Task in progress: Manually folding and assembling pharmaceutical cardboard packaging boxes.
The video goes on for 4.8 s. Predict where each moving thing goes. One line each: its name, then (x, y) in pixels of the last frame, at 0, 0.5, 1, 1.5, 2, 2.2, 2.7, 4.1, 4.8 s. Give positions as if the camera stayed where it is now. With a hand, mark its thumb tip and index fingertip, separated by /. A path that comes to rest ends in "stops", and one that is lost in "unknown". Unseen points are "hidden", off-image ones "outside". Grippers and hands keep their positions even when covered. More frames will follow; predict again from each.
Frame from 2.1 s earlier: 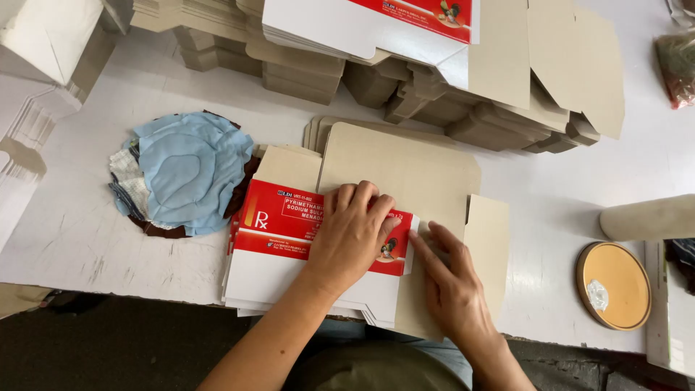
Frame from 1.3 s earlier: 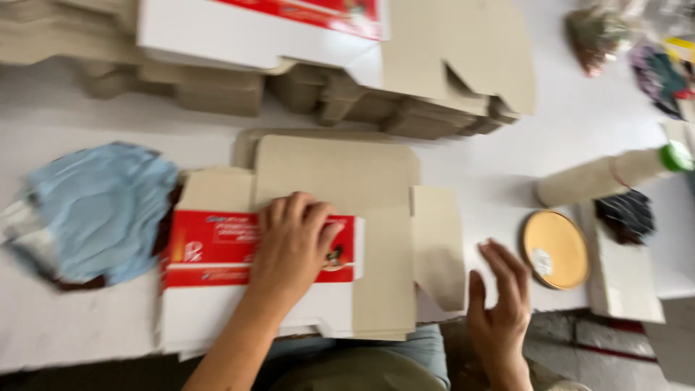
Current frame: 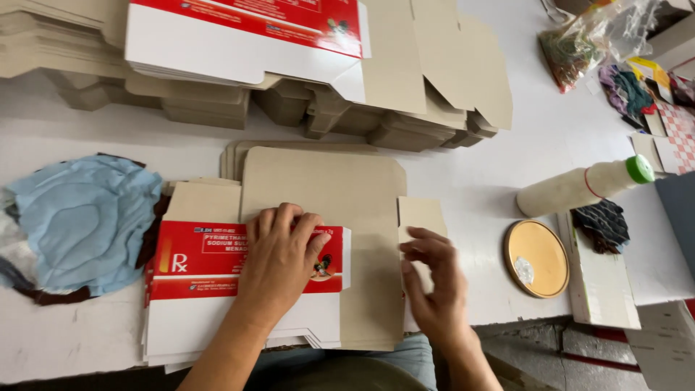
left hand: (327, 238)/(315, 223) (328, 240)/(315, 224) (328, 241)/(314, 226) (328, 239)/(315, 227) (328, 237)/(315, 228) (328, 237)/(316, 230) (329, 241)/(317, 227) (312, 240)/(313, 230) (315, 236)/(314, 225)
right hand: (407, 263)/(415, 242) (356, 254)/(345, 234) (359, 255)/(343, 233) (374, 309)/(349, 287) (370, 314)/(346, 290) (369, 307)/(353, 286) (364, 264)/(346, 236) (354, 264)/(359, 221) (334, 295)/(358, 214)

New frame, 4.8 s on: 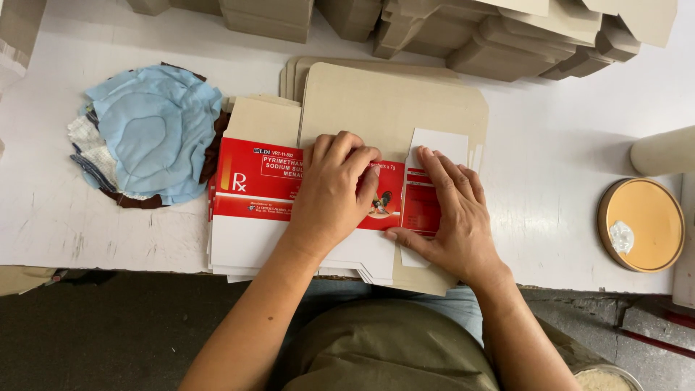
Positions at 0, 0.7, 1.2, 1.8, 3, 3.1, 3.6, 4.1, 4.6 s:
red and white flat carton: (347, 178) (348, 183) (343, 186) (339, 194) hidden hidden hidden hidden hidden
red and white flat carton: (521, 7) (521, 7) (521, 7) (521, 7) (321, 182) (320, 179) (347, 171) (361, 173) (397, 177)
left hand: (375, 171)/(375, 159) (378, 178)/(377, 161) (410, 208)/(405, 155) (407, 234)/(405, 163) (263, 142)/(252, 100) (208, 121)/(202, 85) (307, 167)/(289, 138) (315, 175)/(284, 120) (387, 162)/(380, 154)
right hand: (389, 237)/(428, 151) (383, 249)/(428, 154) (423, 202)/(428, 153) (428, 178)/(439, 118) (398, 213)/(418, 151) (392, 216)/(418, 152) (383, 239)/(420, 151) (384, 241)/(421, 150) (531, 218)/(595, 194)

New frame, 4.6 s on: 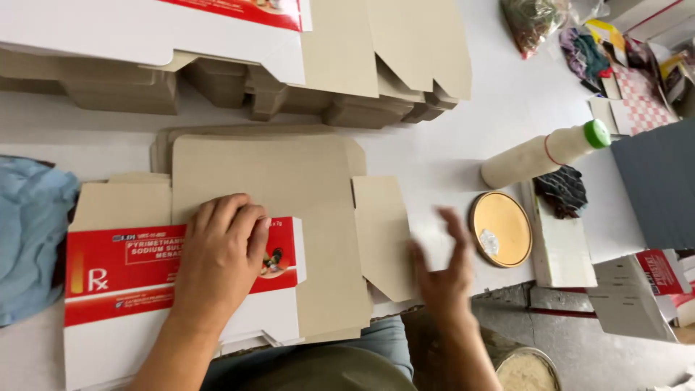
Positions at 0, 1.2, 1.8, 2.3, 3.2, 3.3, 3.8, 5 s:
red and white flat carton: (244, 255) (249, 245) (238, 249) (237, 248) (239, 248) (238, 248) (240, 250) (228, 251)
left hand: (268, 222)/(261, 214) (284, 229)/(272, 213) (281, 232)/(272, 215) (282, 231)/(271, 216) (282, 231)/(271, 217) (282, 231)/(271, 216) (280, 232)/(273, 216) (275, 234)/(271, 217)
right hand: (413, 242)/(451, 214) (345, 260)/(348, 228) (313, 241)/(296, 221) (329, 294)/(306, 282) (332, 296)/(306, 278) (333, 301)/(305, 282) (330, 254)/(308, 232) (312, 253)/(307, 210)

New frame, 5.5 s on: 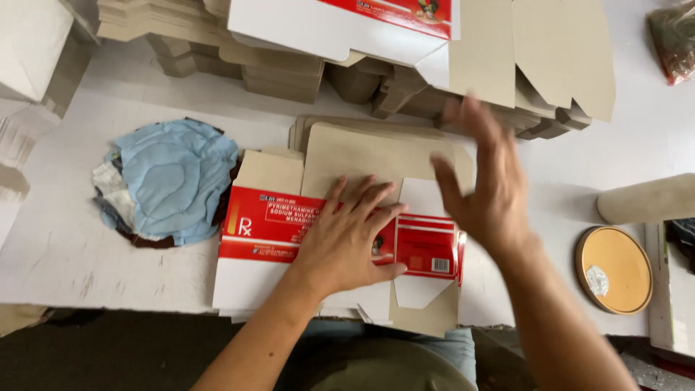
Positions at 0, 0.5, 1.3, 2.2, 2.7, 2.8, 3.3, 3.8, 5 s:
red and white flat carton: (421, 33) (443, 67) (363, 213) (367, 212) (366, 222) (361, 218) (350, 222) (358, 221) (357, 223)
left hand: (402, 271)/(401, 201) (400, 275)/(398, 205) (251, 154)/(251, 128) (333, 222)/(308, 195) (391, 212)/(382, 197) (390, 213)/(381, 199) (386, 217)/(374, 206) (394, 212)/(381, 202) (391, 222)/(386, 206)
right hand: (435, 157)/(475, 97) (442, 95)/(449, 49) (403, 251)/(418, 205) (380, 279)/(425, 204) (385, 281)/(433, 209) (407, 277)/(455, 211) (572, 290)/(602, 279) (570, 293)/(589, 294) (423, 272)/(409, 253)

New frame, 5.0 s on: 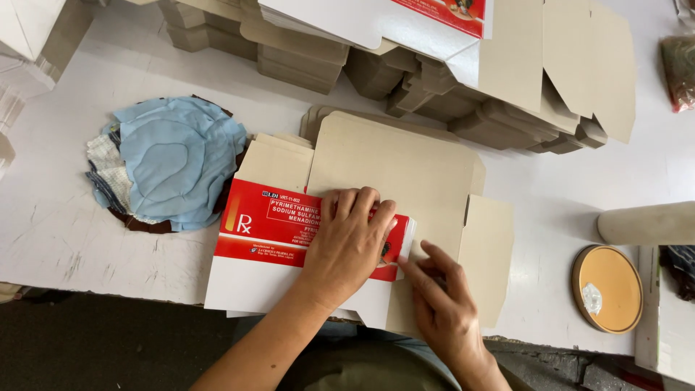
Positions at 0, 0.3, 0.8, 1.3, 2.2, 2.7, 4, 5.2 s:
blue cloth pad: (167, 163) (167, 163) (167, 163) (167, 163) (167, 163) (167, 163) (353, 257) (70, 135)
red and white flat carton: (356, 224) (358, 225) (358, 225) (357, 232) (353, 222) (352, 221) (361, 226) (357, 238)
left hand: (391, 225)/(387, 208) (392, 225)/(387, 208) (393, 225)/(386, 210) (385, 227)/(386, 211) (387, 226)/(385, 215) (389, 227)/(386, 213) (392, 268)/(402, 221) (252, 219)/(214, 163)
right hand: (420, 278)/(407, 258) (419, 298)/(403, 280) (421, 300)/(404, 277) (533, 290)/(574, 258) (375, 290)/(426, 207) (373, 296)/(425, 208) (415, 255)/(435, 209) (416, 255)/(492, 208)

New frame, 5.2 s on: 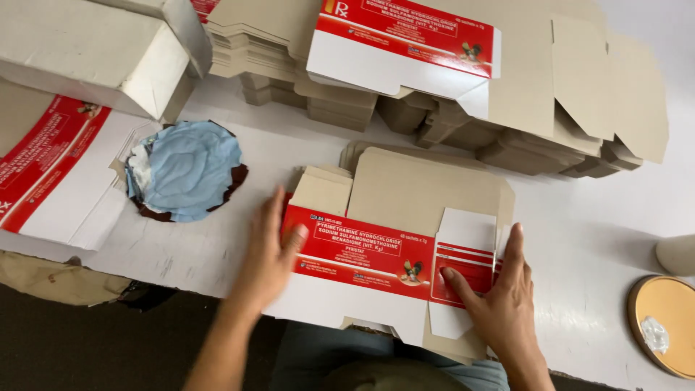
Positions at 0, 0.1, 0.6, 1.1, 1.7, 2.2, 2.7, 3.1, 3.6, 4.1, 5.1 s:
red and white flat carton: (389, 252) (392, 259) (357, 290) (469, 272) (487, 257) (480, 266) (462, 252) (400, 237) (396, 227) stops
stack of folded cartons: (389, 252) (392, 259) (356, 285) (469, 248) (488, 243) (481, 252) (463, 242) (400, 237) (396, 229) stops
left hand: (302, 230)/(277, 185) (309, 251)/(277, 209) (276, 317)/(281, 307) (293, 319)/(303, 275) (359, 255)/(334, 220) (306, 257)/(329, 222) (302, 248)/(321, 204) (318, 208)/(300, 224) (339, 206)/(337, 198) (355, 212)/(348, 197) (362, 215)/(349, 187)
right hand: (448, 274)/(524, 230) (457, 273)/(525, 226) (423, 280)/(471, 211) (524, 299)/(572, 256) (531, 289)/(608, 228) (552, 281)/(559, 252) (550, 288)/(532, 288) (480, 241)/(550, 208) (469, 228)/(517, 189) (438, 246)/(455, 188) (427, 256)/(448, 204)

